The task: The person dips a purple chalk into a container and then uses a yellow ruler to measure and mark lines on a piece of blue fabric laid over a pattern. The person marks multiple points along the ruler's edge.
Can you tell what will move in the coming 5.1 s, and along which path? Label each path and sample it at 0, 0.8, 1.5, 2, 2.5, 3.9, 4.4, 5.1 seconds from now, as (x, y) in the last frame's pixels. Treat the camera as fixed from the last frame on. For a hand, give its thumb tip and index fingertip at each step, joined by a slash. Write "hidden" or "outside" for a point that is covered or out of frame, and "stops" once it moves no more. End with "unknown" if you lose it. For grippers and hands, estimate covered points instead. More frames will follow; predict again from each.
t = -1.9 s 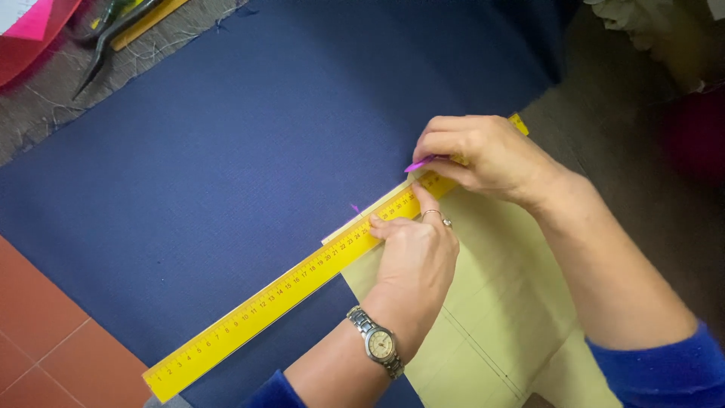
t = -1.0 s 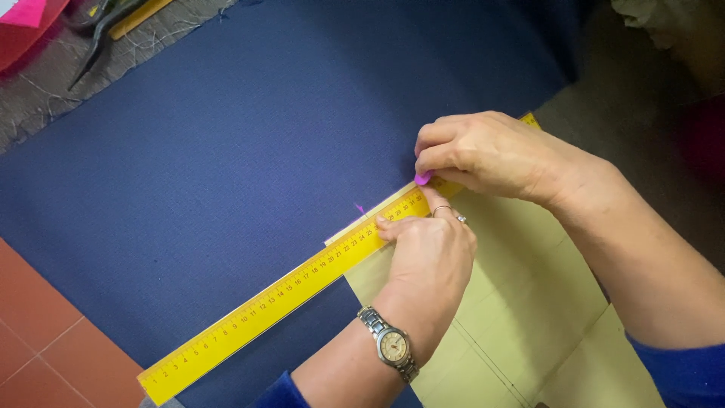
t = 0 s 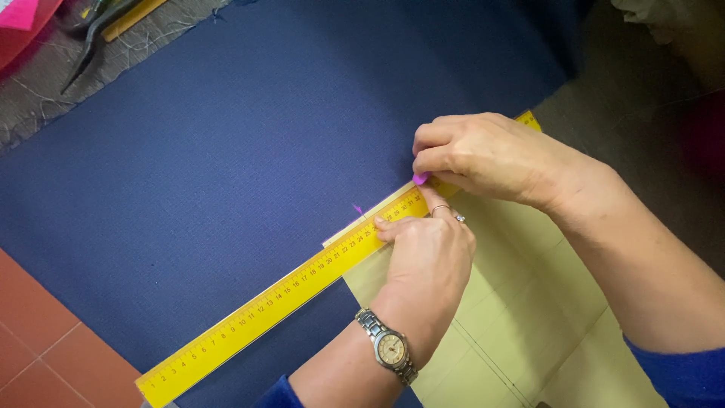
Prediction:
purple tailor's chalk: (421, 178) (428, 160) (427, 161) (428, 163) (455, 155) (466, 139) (467, 139) (541, 166)
long yellow ruler: (338, 255) (337, 256) (337, 259) (338, 260) (338, 260) (349, 254) (353, 253) (356, 255)
left hand: (434, 235)/(434, 218) (435, 231)/(432, 214) (440, 230)/(437, 212) (438, 228)/(435, 209) (438, 233)/(439, 211) (412, 248)/(416, 216) stops
right hand: (433, 175)/(431, 178) (442, 160)/(439, 160) (433, 162)/(434, 161) (431, 165)/(429, 164) (460, 159)/(458, 157) (467, 141)/(476, 144) (463, 148)/(473, 143) (534, 165)/(540, 167)

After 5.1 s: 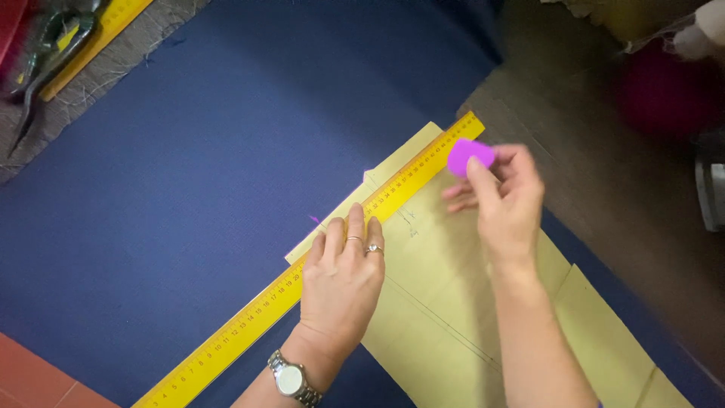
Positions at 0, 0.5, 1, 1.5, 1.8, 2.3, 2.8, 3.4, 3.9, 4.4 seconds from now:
purple tailor's chalk: (470, 158) (437, 209) (436, 197) (360, 170) (358, 171) (357, 174) (355, 149) (364, 161) (362, 160) (383, 106)
long yellow ruler: (314, 267) (313, 283) (306, 285) (299, 281) (296, 274) stops
left hand: (364, 249)/(370, 219) (359, 255)/(371, 223) (362, 258)/(368, 227) (370, 253)/(373, 219) (367, 253)/(373, 210) (364, 253)/(371, 209) (368, 247)/(370, 203) (369, 244)/(372, 210) stops
right hand: (463, 158)/(470, 158) (433, 210)/(439, 207) (428, 200)/(435, 197) (359, 173)/(369, 174) (356, 174)/(368, 177) (356, 178)/(366, 177) (359, 153)/(368, 153) (366, 165)/(370, 159) (363, 164)/(367, 159) (387, 114)/(388, 108)

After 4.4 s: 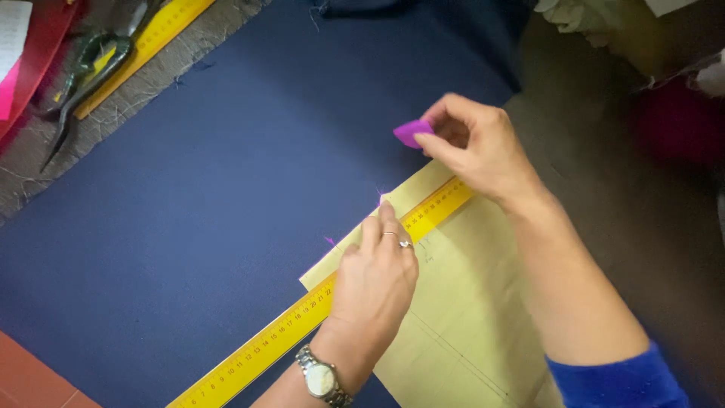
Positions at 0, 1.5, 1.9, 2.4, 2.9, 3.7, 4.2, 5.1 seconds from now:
purple tailor's chalk: (412, 133) (395, 189) (410, 177) (404, 183) (430, 164) (443, 153) (431, 165) (445, 154)
left hand: (395, 260)/(395, 234) (423, 244)/(422, 216) (422, 245)/(420, 212) (422, 244)/(421, 216) (419, 243)/(423, 205) (423, 232)/(426, 202) (432, 228)/(430, 199) (435, 220)/(435, 195)
right hand: (416, 140)/(417, 134) (400, 187)/(407, 186) (413, 177)/(418, 175) (409, 183)/(414, 181) (434, 160)/(433, 166) (451, 149)/(444, 155) (439, 160)/(434, 166) (449, 149)/(445, 156)

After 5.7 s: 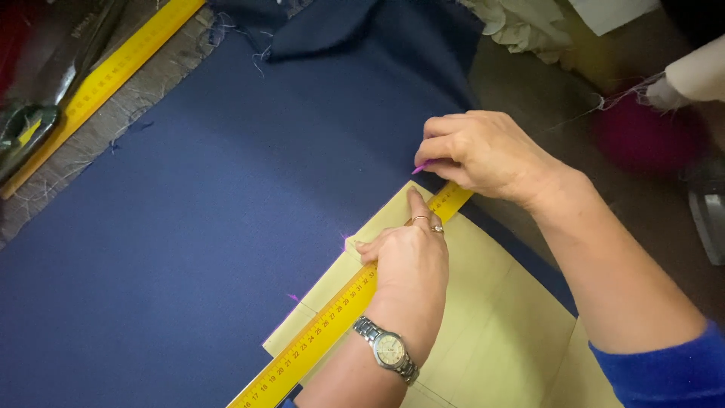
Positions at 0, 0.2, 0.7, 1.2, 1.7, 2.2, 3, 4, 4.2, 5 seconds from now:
purple tailor's chalk: (421, 168) (419, 158) (424, 173) (424, 173) (433, 178) (467, 169) (445, 181) (446, 187) (446, 186) (435, 180)
left hand: (407, 254)/(415, 224) (407, 258)/(417, 224) (410, 248)/(422, 215) (408, 247)/(421, 216) (406, 252)/(417, 215) (401, 259)/(418, 210) (399, 259)/(428, 208) (392, 256)/(424, 202) stops
right hand: (432, 164)/(421, 168) (425, 161)/(419, 157) (429, 178)/(430, 171) (430, 173)/(427, 170) (438, 179)/(436, 176) (472, 173)/(473, 167) (447, 186)/(448, 181) (450, 188)/(447, 186) (450, 190)/(447, 187) (438, 181)/(437, 178)

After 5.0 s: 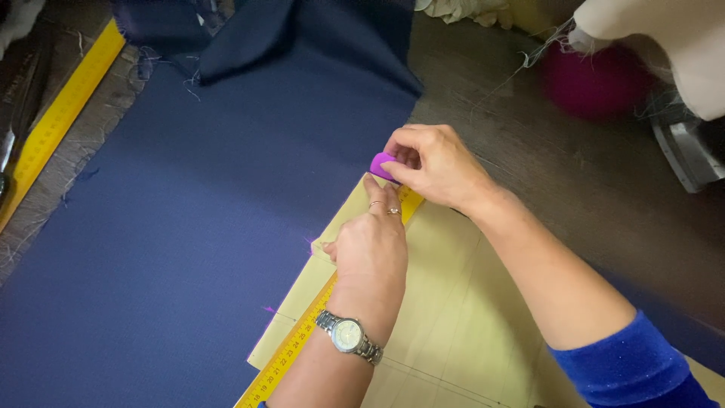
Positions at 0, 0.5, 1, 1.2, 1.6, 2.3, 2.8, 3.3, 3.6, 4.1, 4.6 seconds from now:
purple tailor's chalk: (383, 165) (394, 166) (435, 176) (433, 181) (433, 194) (412, 244) (413, 247) (415, 255) (411, 256) (252, 385) (247, 386)
long yellow ruler: (278, 365) (278, 365) (278, 365) (278, 365) (278, 365) (320, 318) (276, 401) (273, 406) outside outside (284, 401)
left hand: (362, 246)/(381, 190) (367, 241)/(383, 189) (366, 241)/(383, 188) (366, 243)/(388, 190) (369, 239)/(380, 207) (318, 306)/(320, 275) outside outside/(301, 375) outside/(308, 389) outside/(310, 400) outside/(312, 398)
right hand: (386, 166)/(384, 164) (399, 165)/(397, 162) (439, 182)/(440, 173) (438, 185)/(437, 176) (439, 198)/(438, 188) (414, 246)/(415, 236) (412, 249)/(418, 239) (418, 257)/(422, 242) (418, 261)/(422, 247) (251, 389)/(255, 379) (243, 390)/(252, 384)

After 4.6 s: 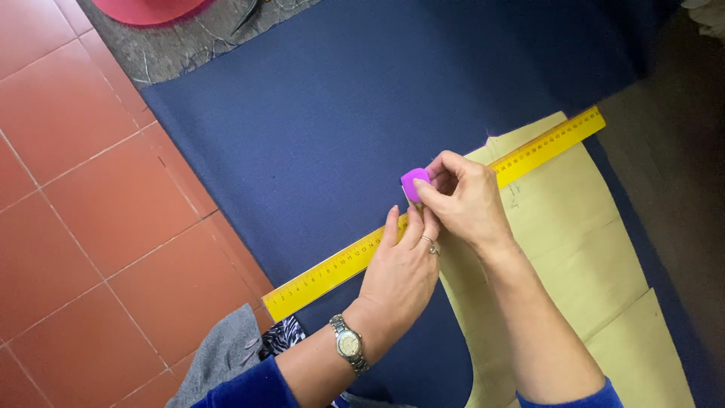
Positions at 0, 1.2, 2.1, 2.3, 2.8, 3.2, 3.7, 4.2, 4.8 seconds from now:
purple tailor's chalk: (416, 185) (459, 183) (468, 314) (466, 313) (471, 323) (480, 338) (476, 330) (520, 368) (493, 354)
left hand: (422, 262)/(426, 235) (422, 253)/(427, 234) (444, 297)/(448, 287) (442, 296)/(447, 284) (441, 295)/(448, 283) (453, 306)/(461, 295) (449, 311)/(459, 299) (473, 307)/(479, 299) (469, 327)/(488, 318)
right hand: (412, 185)/(420, 186) (457, 179)/(467, 176) (462, 312)/(469, 314) (461, 311)/(468, 314) (464, 323)/(472, 328) (477, 339)/(483, 340) (471, 331)/(478, 335) (522, 370)/(524, 364) (490, 357)/(498, 357)

